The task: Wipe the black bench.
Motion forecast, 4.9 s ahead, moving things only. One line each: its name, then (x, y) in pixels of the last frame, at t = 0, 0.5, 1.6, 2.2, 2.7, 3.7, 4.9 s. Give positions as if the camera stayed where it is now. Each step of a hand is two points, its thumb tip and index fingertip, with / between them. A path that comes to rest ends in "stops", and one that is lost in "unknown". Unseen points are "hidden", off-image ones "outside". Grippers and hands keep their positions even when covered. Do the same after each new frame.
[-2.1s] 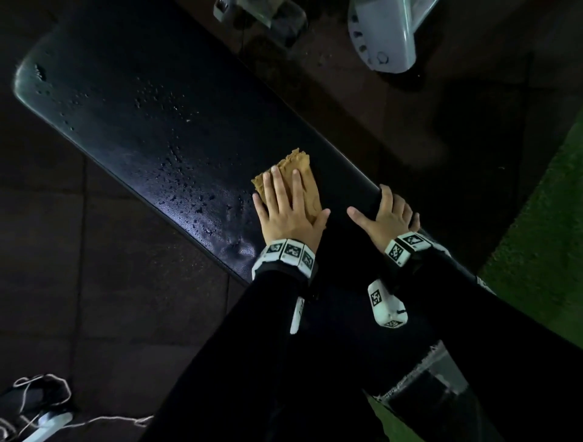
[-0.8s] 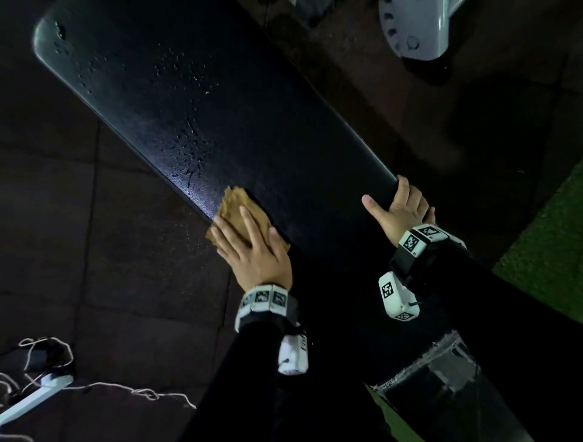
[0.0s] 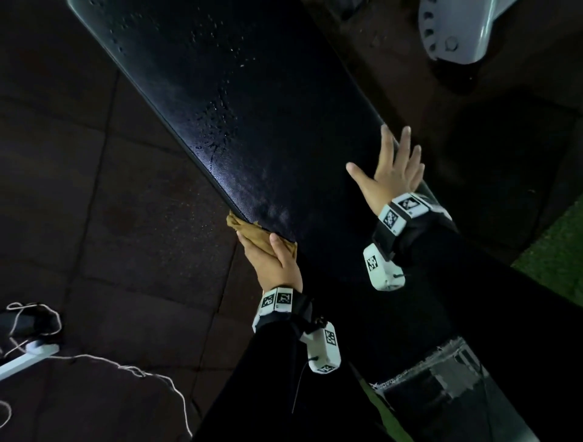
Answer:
tan cleaning cloth: (261, 237) (206, 164) (246, 132) (203, 76) (214, 125) (251, 105) (313, 65)
left hand: (272, 234)/(239, 232) (219, 161)/(183, 157) (263, 159)/(256, 127) (233, 94)/(211, 64) (241, 135)/(212, 113) (172, 45)/(155, 9) (176, 61)/(160, 14)
right hand: (349, 165)/(387, 126) (335, 149)/(375, 120) (331, 145)/(373, 114) (332, 147)/(374, 116) (332, 149)/(374, 119) (285, 124)/(311, 84) (298, 93)/(296, 55)

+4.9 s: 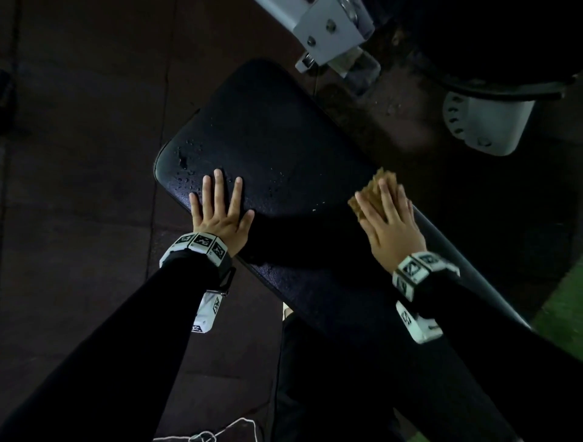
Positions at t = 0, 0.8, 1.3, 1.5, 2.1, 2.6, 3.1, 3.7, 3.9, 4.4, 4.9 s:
tan cleaning cloth: (376, 200) (373, 193) (374, 173) (389, 186) (344, 134) (345, 147) (255, 79) (279, 87) (240, 94) (292, 102) (277, 192)
left hand: (251, 210)/(236, 176) (251, 210)/(235, 176) (244, 195)/(223, 161) (241, 187)/(214, 153) (246, 184)/(214, 152) stops
right hand: (363, 223)/(359, 192) (356, 217)/(355, 184) (362, 185)/(368, 150) (382, 200)/(398, 167) (339, 142)/(349, 116) (343, 161)/(356, 130) (255, 108)/(243, 75) (282, 107)/(277, 74) (246, 123)/(230, 90) (291, 124)/(284, 91) (292, 203)/(293, 166)

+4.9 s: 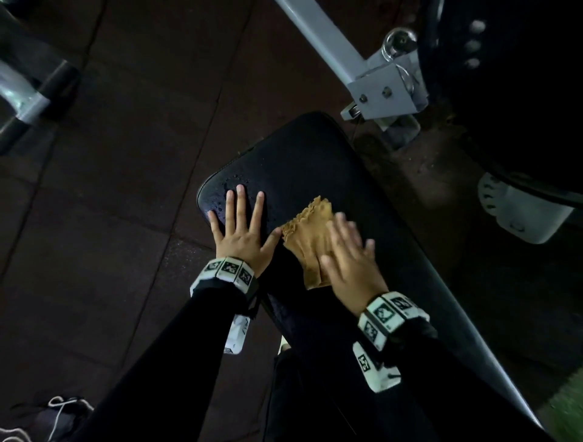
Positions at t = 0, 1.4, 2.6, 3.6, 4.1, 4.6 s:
tan cleaning cloth: (312, 242) (291, 201) (229, 234) (256, 160) (276, 151) (332, 134)
left hand: (281, 226)/(259, 191) (316, 217)/(305, 188) (236, 226)/(201, 225) (272, 150)/(247, 143) (288, 144)/(268, 121) (362, 149)/(350, 133)
right hand: (324, 255)/(332, 219) (370, 236)/(404, 215) stops

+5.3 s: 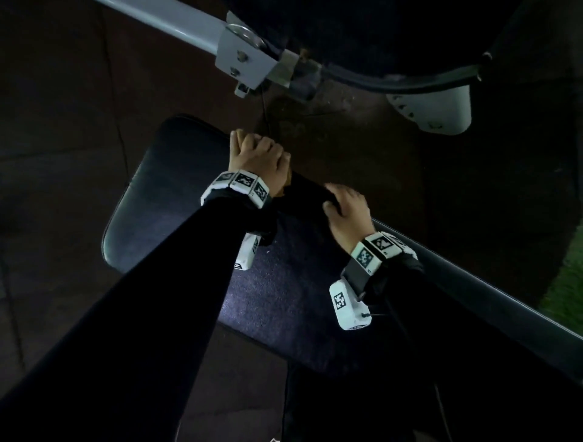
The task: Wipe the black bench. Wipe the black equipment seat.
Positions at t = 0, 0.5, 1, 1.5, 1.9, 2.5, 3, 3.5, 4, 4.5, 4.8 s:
tan cleaning cloth: (261, 159) (330, 205) (354, 222) (404, 247) (497, 327) hidden hidden hidden hidden hidden hidden
left hand: (286, 157)/(277, 162) (319, 187)/(314, 158) (280, 221)/(278, 187) (302, 234)/(299, 203) (355, 312)/(354, 259) outside unknown
right hand: (324, 200)/(326, 179) (352, 187)/(347, 178) (346, 213)/(351, 193) (405, 244)/(386, 220) (483, 314)/(465, 269) unknown

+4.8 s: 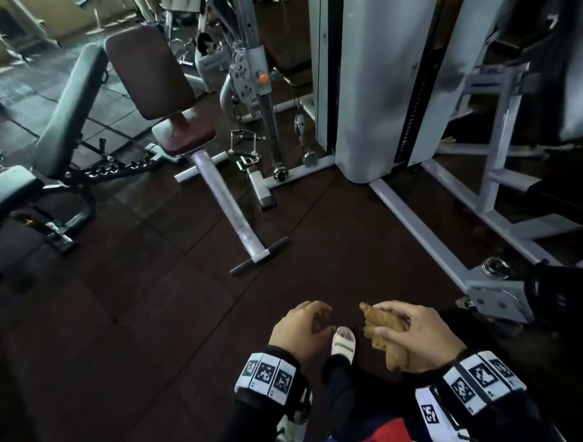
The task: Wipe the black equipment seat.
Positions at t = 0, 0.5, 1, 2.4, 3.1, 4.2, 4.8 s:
tan cleaning cloth: (387, 334) (373, 212) (362, 157) (495, 121) (532, 114) outside outside
left hand: (336, 327)/(334, 311) (337, 211)/(337, 202) (333, 153)/(337, 149) (476, 113)/(485, 113) (521, 102)/(534, 104) outside outside
right hand: (375, 336)/(370, 316) (365, 212)/(362, 198) (356, 160)/(357, 146) (489, 123)/(500, 112) (526, 111)/(541, 112) outside outside

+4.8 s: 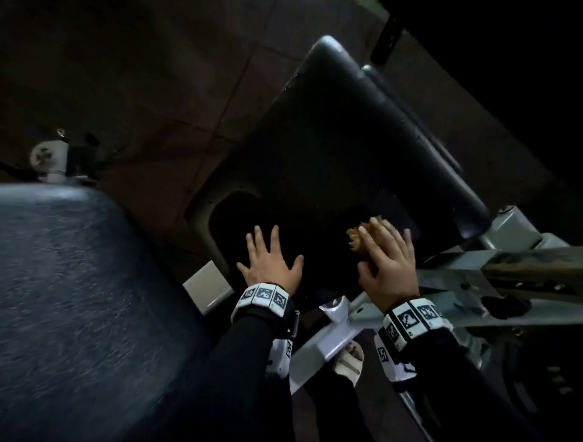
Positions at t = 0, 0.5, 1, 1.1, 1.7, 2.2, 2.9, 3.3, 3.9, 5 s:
tan cleaning cloth: (366, 237) (350, 215) (358, 252) (367, 229) (357, 253) (325, 253) (316, 161) (325, 222) (294, 215) (320, 179)
left hand: (299, 256)/(274, 224) (301, 262)/(274, 229) (301, 262)/(275, 227) (301, 262)/(275, 227) (301, 262)/(274, 228) (293, 253)/(271, 217) (270, 244)/(227, 192) stops
right hand: (361, 262)/(363, 228) (336, 234)/(340, 206) (356, 274)/(346, 246) (360, 247)/(356, 221) (362, 279)/(348, 247) (335, 285)/(314, 251) (308, 183)/(304, 154) (328, 251)/(315, 221) (291, 244)/(282, 218) (312, 201)/(310, 171)

